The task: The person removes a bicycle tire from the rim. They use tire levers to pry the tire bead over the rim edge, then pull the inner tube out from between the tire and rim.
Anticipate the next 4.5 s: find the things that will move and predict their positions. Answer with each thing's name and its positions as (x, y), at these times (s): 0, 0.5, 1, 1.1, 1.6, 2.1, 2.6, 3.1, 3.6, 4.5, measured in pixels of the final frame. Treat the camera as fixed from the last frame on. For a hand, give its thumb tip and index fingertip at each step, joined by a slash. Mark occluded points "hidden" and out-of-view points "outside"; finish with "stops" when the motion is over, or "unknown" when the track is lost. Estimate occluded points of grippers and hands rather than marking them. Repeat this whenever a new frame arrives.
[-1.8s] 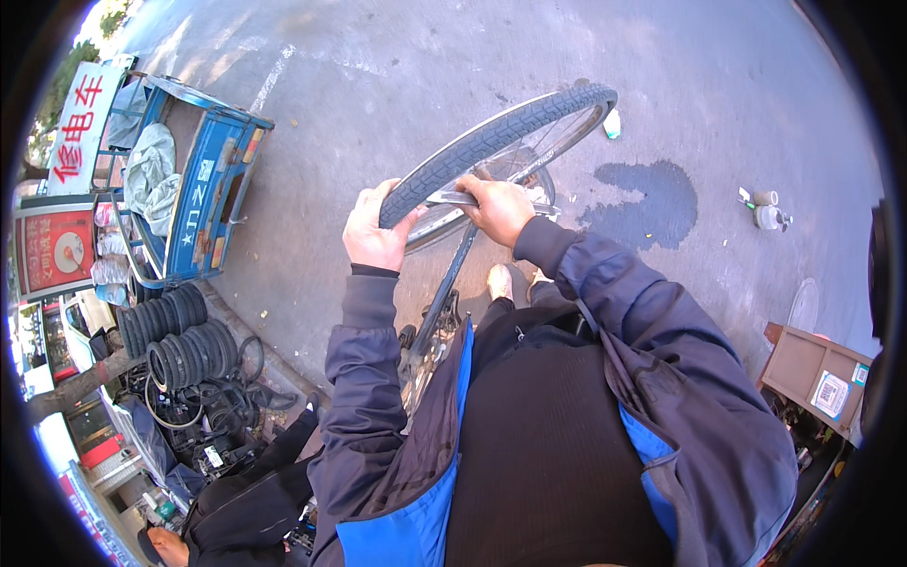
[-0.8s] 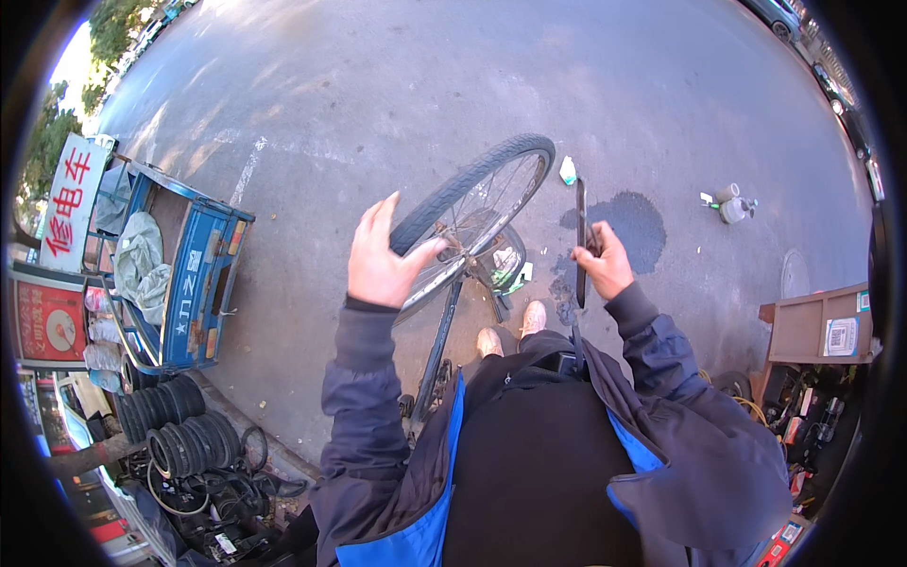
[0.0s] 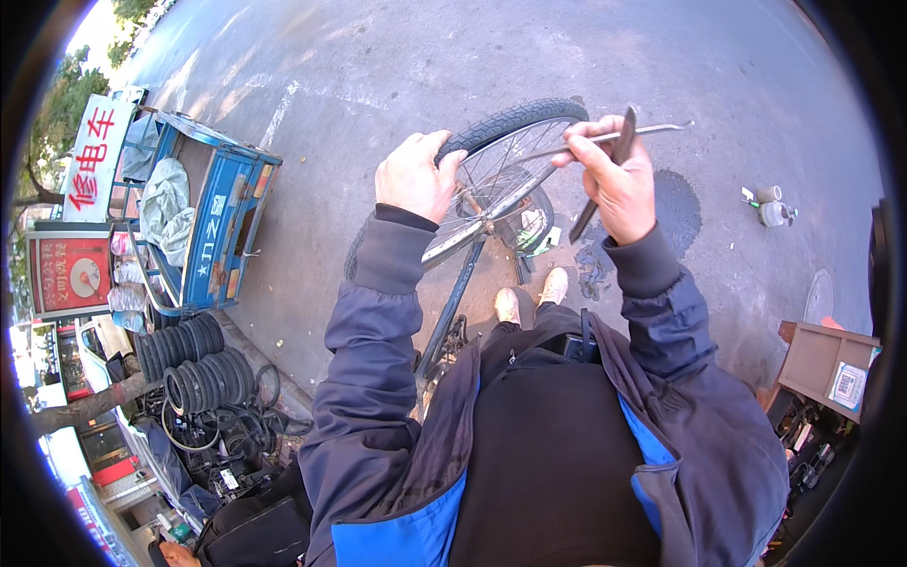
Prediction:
silver metal tire lever: (602, 139) (578, 150) (530, 163) (526, 163) (577, 157) (565, 155) (549, 178) (516, 166) (570, 167) (561, 177)
dark metal tire lever: (604, 176) (576, 191) (516, 225) (511, 223) (574, 200) (552, 216) (540, 242) (502, 220) (563, 217) (550, 234)
left hand: (460, 154)/(448, 137) (465, 158)/(450, 137) (451, 185)/(452, 141) (441, 193)/(443, 149) (426, 206)/(395, 172) (440, 165)/(427, 152) (450, 179)/(431, 151) (414, 216)/(405, 169) (380, 254)/(358, 209) (454, 169)/(434, 146)
right hand: (581, 142)/(589, 137) (561, 141)/(566, 141) (547, 158)/(536, 166) (539, 157)/(530, 163) (576, 156)/(571, 148) (550, 147)/(538, 150) (563, 176)/(551, 165) (529, 159)/(519, 162) (562, 164)/(558, 160) (568, 173)/(559, 165)

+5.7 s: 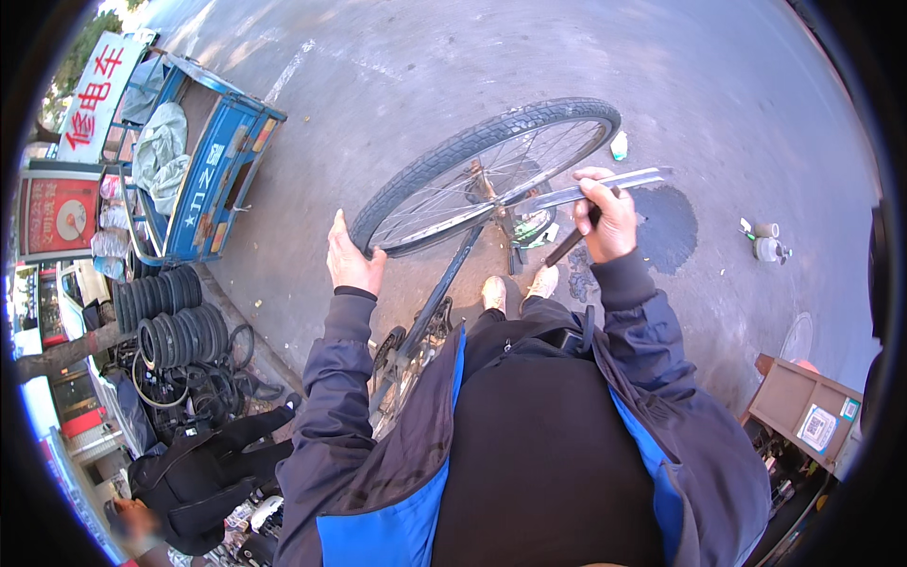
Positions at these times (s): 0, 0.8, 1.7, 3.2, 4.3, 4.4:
silver metal tire lever: (598, 186) (579, 176) (541, 178) (670, 287) (670, 347) (641, 352)
dark metal tire lever: (578, 231) (554, 204) (517, 255) (634, 351) stops
left hand: (373, 245)/(339, 206) (432, 174)/(420, 150) (421, 192)/(417, 160) (417, 272)/(382, 247) (678, 369)/(675, 364) (680, 377)/(678, 374)
right hand: (587, 181)/(579, 175) (538, 168)/(535, 163) (550, 176)/(535, 166) (661, 304)/(653, 317) (691, 387)/(684, 382) (665, 392)/(663, 385)

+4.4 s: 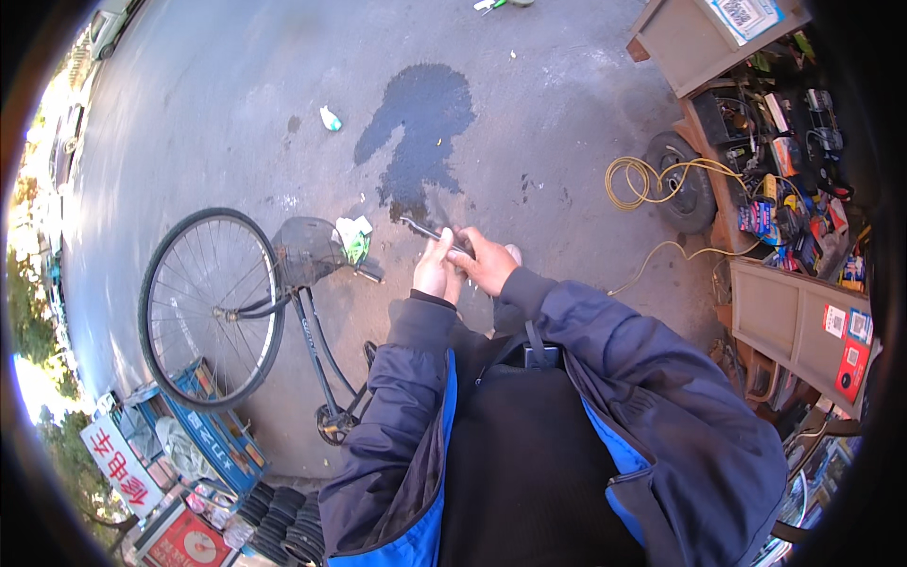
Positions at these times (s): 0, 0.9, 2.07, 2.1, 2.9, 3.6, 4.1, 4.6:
silver metal tire lever: (439, 238) (506, 204) stops
dark metal tire lever: (439, 241) (497, 219) hidden hidden hidden hidden hidden hidden
left hand: (439, 231)/(454, 223) (396, 349)/(401, 346) (205, 423)/(206, 416) (201, 423)/(201, 416) (177, 356)/(194, 350) (177, 362)/(197, 361) (178, 366)/(193, 369) (175, 366)/(190, 368)
right hand: (457, 255)/(462, 247) (549, 274)/(563, 265) (219, 319)/(217, 311) (213, 328)/(209, 320) (180, 372)/(185, 365) (175, 363)/(178, 361) stops

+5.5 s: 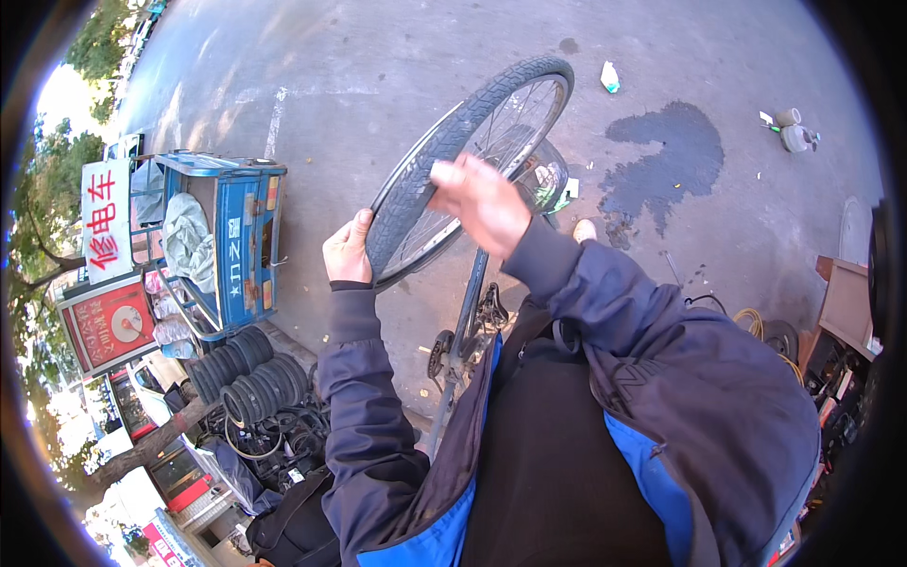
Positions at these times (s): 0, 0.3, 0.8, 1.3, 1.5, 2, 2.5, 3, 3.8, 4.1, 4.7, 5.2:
bicycle front wheel with black tire: (471, 170) (473, 167) (465, 171) (458, 182) (453, 184) (461, 173) (463, 178) (456, 180) (464, 178) (463, 175) (472, 175) (471, 172)
left hand: (363, 212)/(375, 215) (359, 216)/(370, 217) (349, 239)/(358, 236) (347, 244)/(358, 243) (331, 248)/(344, 240) (351, 170)/(379, 187) (349, 195)/(375, 196) (365, 191)/(385, 193) (380, 200)/(384, 206) (375, 201)/(379, 208) (373, 202)/(364, 216) (368, 208)/(360, 225)
right hand: (445, 164)/(432, 167) (486, 114)/(467, 121) (505, 88)/(476, 104) (512, 83)/(494, 94) (475, 109)/(456, 115) (370, 221)/(373, 214) (390, 203)/(387, 206) (422, 157)/(412, 176) (431, 175)/(422, 182) (466, 124)/(444, 136) (509, 87)/(484, 103) (526, 79)/(504, 91)

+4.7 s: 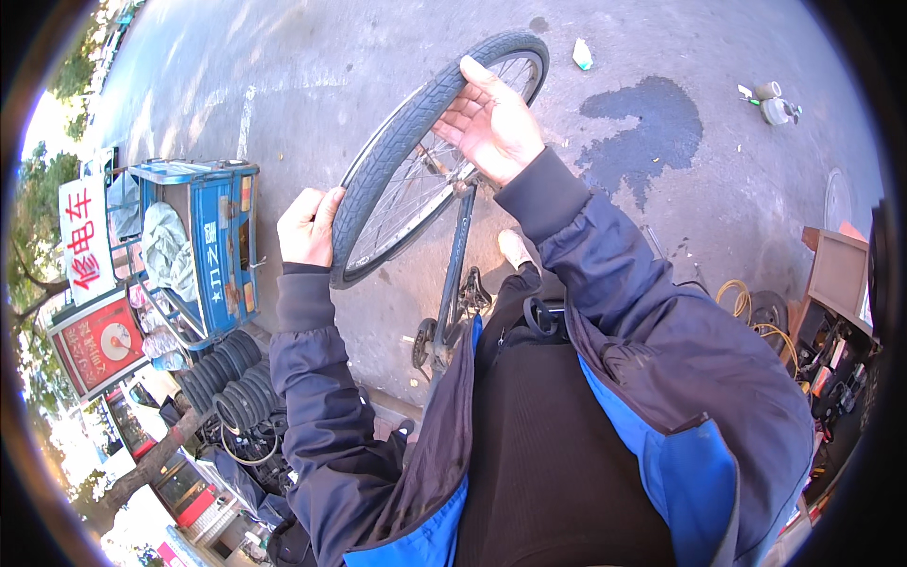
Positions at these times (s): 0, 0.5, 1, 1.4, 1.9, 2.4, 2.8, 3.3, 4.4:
bicycle front wheel with black tire: (438, 159) (437, 156) (441, 151) (434, 159) (428, 166) (425, 171) (432, 165) (435, 164) (417, 177)
left hand: (339, 195)/(331, 210) (335, 201)/(327, 219) (316, 235)/(318, 242) (317, 273)/(322, 273) (309, 208)/(336, 213) (325, 204)/(340, 197) (327, 211)/(339, 218) (326, 213)/(338, 221) (330, 221)/(342, 232)
right hand: (471, 64)/(446, 83) (490, 56)/(468, 70) (450, 83)/(450, 99) (343, 215)/(349, 200) (331, 264)/(340, 249) (338, 227)/(342, 218) (354, 225)/(357, 217) (433, 132)/(432, 140) (509, 55)/(492, 73)

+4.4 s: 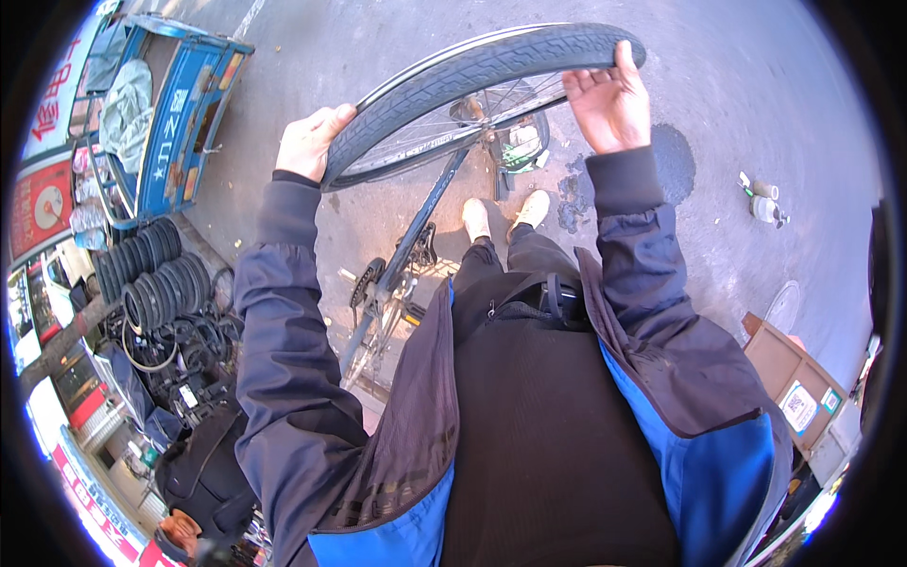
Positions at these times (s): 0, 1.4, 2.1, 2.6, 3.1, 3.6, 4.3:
left hand: (348, 109)/(352, 127) (339, 108)/(350, 98) (341, 110)/(345, 115) (351, 108)/(357, 114) stops
right hand: (630, 47)/(605, 51) (642, 47)/(620, 47) (566, 77)/(522, 40) (565, 105)/(526, 59) (542, 95)/(497, 71) (531, 75)/(497, 52) (548, 116)/(531, 112)

